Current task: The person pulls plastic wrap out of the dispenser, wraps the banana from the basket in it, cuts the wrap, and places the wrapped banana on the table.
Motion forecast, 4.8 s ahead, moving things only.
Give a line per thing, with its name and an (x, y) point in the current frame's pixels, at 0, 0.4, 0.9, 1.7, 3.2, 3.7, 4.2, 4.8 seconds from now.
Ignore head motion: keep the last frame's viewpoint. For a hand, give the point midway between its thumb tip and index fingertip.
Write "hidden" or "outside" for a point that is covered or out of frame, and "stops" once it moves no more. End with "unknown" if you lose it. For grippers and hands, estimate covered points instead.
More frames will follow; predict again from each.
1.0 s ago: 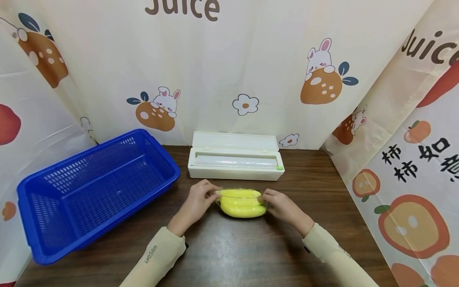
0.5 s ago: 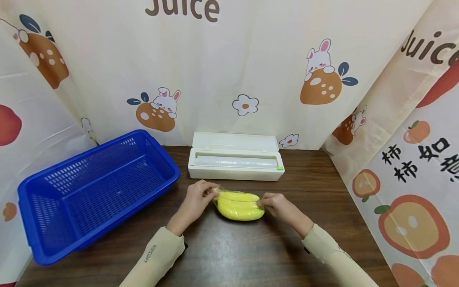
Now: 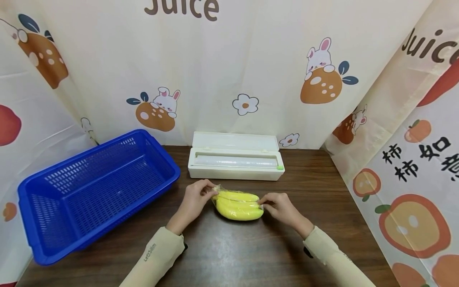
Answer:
left hand: (216, 192) (216, 190) (218, 189) (219, 186) (230, 195) (228, 194) (226, 201) (226, 202)
right hand: (261, 207) (257, 210) (255, 205) (245, 202) (248, 206) (248, 197) (249, 195) (248, 203)

